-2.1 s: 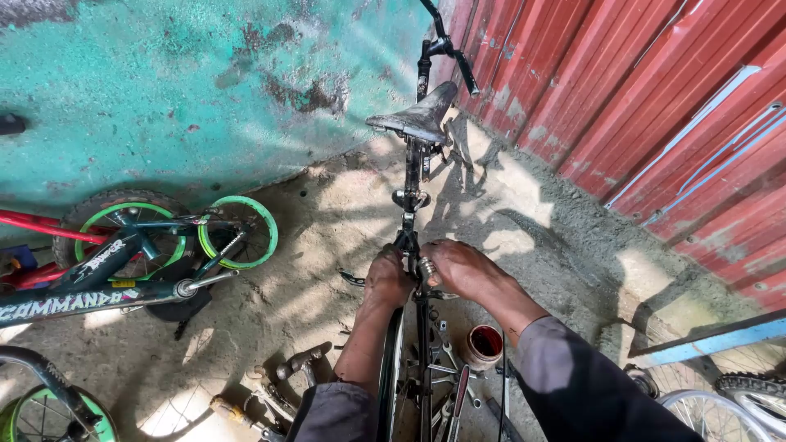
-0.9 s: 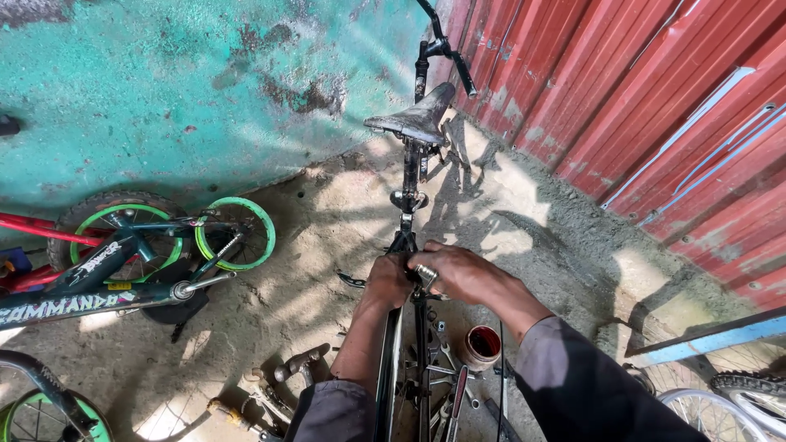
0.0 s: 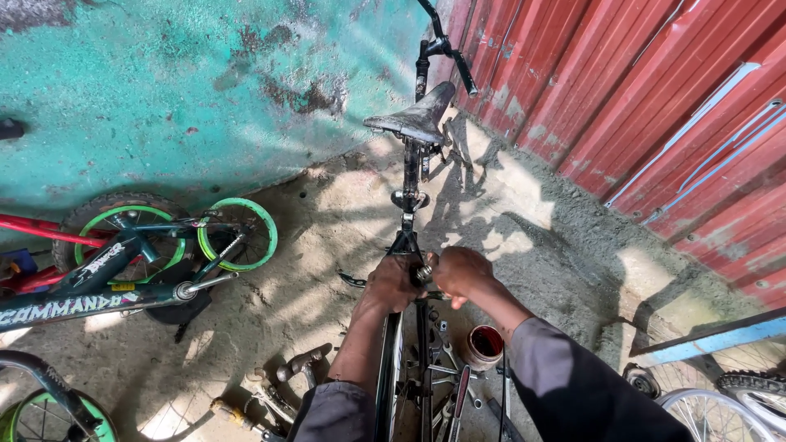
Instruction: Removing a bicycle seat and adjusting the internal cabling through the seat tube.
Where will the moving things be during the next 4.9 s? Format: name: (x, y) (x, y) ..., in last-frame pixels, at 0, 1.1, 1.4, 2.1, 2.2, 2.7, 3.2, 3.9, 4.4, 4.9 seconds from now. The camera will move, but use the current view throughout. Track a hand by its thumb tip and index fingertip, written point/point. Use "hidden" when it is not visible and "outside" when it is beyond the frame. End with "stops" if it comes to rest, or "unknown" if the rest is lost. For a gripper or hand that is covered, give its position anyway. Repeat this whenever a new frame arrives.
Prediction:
left hand: (424, 295)/(422, 275) (412, 289)/(405, 281) (421, 294)/(417, 281) (422, 296)/(414, 281) (423, 293)/(414, 279) (420, 291)/(413, 278) (421, 299)/(408, 277) (421, 301)/(411, 283) (419, 298)/(408, 289) (421, 302)/(416, 282)
right hand: (432, 271)/(447, 296) (418, 269)/(438, 285) (425, 266)/(448, 294) (427, 258)/(431, 290) (428, 260)/(437, 288) (424, 282)/(420, 261) (421, 265)/(439, 272) (419, 280)/(426, 273) (421, 259)/(430, 267) (418, 266)/(434, 273)

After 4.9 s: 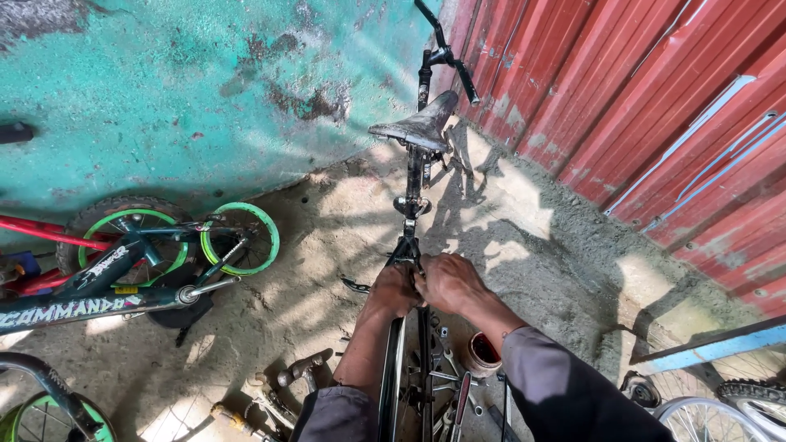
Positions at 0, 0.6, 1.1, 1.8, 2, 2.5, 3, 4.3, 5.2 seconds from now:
folding hex key multi-tool: (420, 277) (420, 281) (433, 267) (416, 276) (424, 273) (424, 276) (427, 277) (419, 275) (434, 266)
left hand: (421, 307)/(416, 286) (409, 295)/(408, 286) (417, 298)/(413, 285) (413, 289)/(412, 284) (414, 296)/(414, 285) (414, 301)/(411, 289) (419, 304)/(413, 290) (414, 300)/(411, 288) (413, 300)/(412, 289)
right hand: (418, 270)/(434, 278) (420, 289)/(425, 272) (430, 264)/(434, 268) (412, 277)/(419, 262) (423, 259)/(433, 281) (417, 288)/(425, 268) (430, 262)/(432, 271) (421, 265)/(433, 290) (421, 273)/(439, 269)

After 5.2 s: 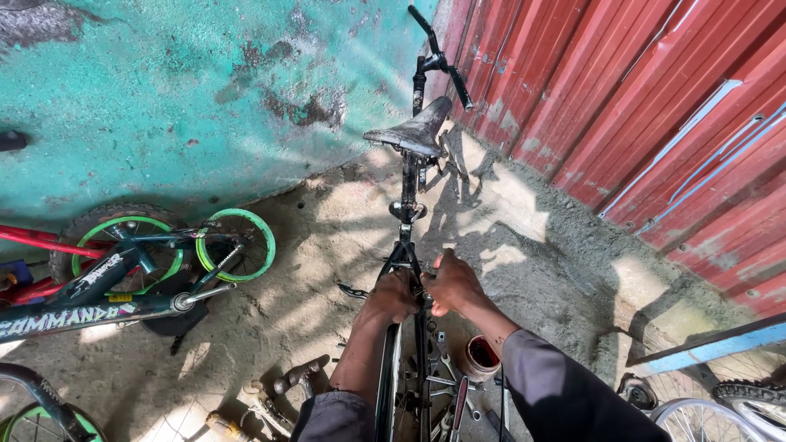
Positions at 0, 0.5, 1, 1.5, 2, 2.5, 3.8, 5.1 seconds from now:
folding hex key multi-tool: (432, 273) (426, 287) (423, 278) (422, 278) (420, 285) (417, 287) (412, 286) hidden
right hand: (420, 280)/(437, 276) (423, 300)/(421, 276) (419, 279)/(433, 276) (423, 280)/(421, 257) (430, 299)/(413, 264) (428, 292)/(406, 264) (420, 287)/(411, 274) (417, 294)/(413, 280)

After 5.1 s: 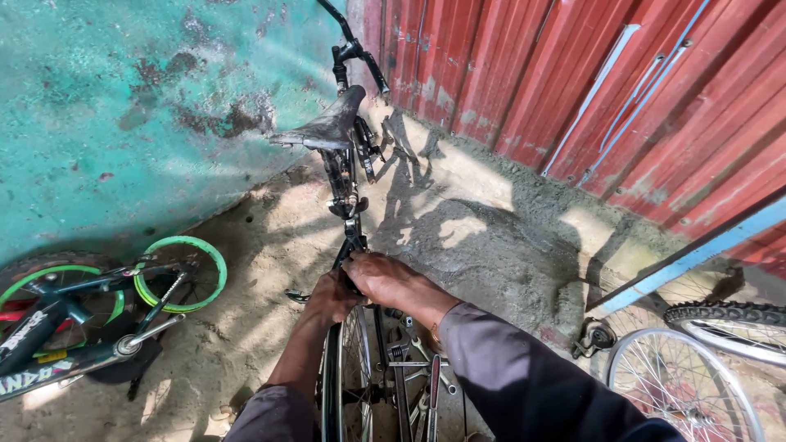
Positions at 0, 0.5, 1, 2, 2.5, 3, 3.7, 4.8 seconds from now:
folding hex key multi-tool: hidden hidden (359, 275) hidden hidden (360, 280) (379, 288) (386, 290)
left hand: (373, 305)/(361, 294) (372, 300)/(364, 289) (367, 297)/(360, 287) (367, 299)/(365, 286) (362, 295)/(356, 282) (362, 284)/(363, 266) (354, 285)/(367, 275) (351, 279)/(347, 288)
right hand: (367, 288)/(361, 275) (366, 285)/(365, 267) (367, 292)/(364, 274) (374, 294)/(359, 266) (385, 271)/(369, 260) (400, 258)/(373, 259) (384, 304)/(390, 279) (385, 302)/(395, 289)

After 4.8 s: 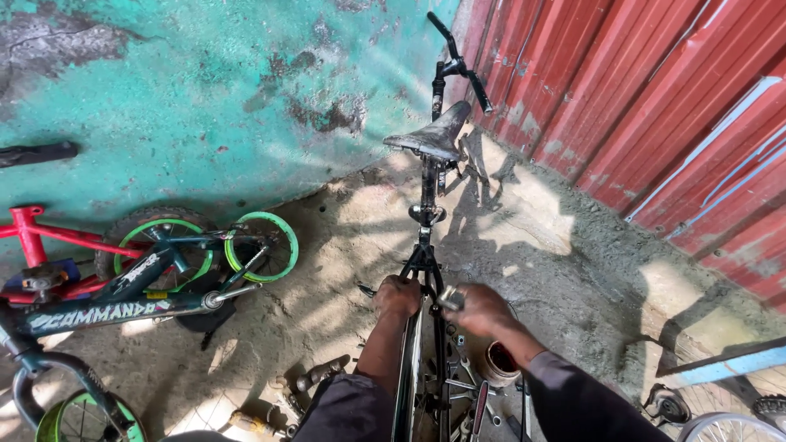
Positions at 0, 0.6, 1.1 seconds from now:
folding hex key multi-tool: (451, 298) (422, 251) (406, 259)
left hand: (413, 281)/(406, 289) (404, 238)/(421, 230) (399, 281)/(396, 277)
right hand: (449, 310)/(459, 299) (412, 266)/(415, 245) (403, 249)/(401, 243)

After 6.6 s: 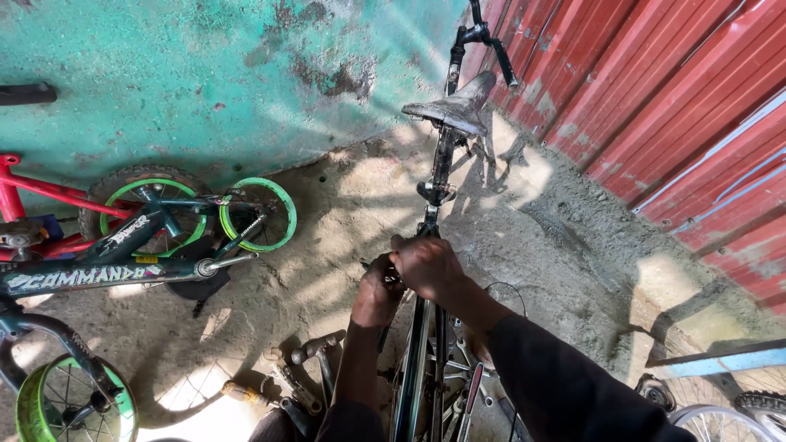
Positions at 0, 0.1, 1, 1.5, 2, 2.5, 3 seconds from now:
folding hex key multi-tool: (394, 274) (398, 274) (399, 272) (400, 271) (402, 273) (397, 266) (409, 265)
left hand: (389, 276)/(398, 277) (400, 289)/(398, 263) (411, 287)/(400, 267) (409, 280)/(400, 263) (409, 290)/(407, 276) (403, 284)/(403, 276) (402, 286)/(407, 275)
right hand: (392, 260)/(406, 260) (394, 250)/(406, 251) (389, 260)/(395, 244) (396, 260)/(392, 265) (397, 260)/(410, 261) (394, 262)/(400, 261) (402, 271)/(403, 255)

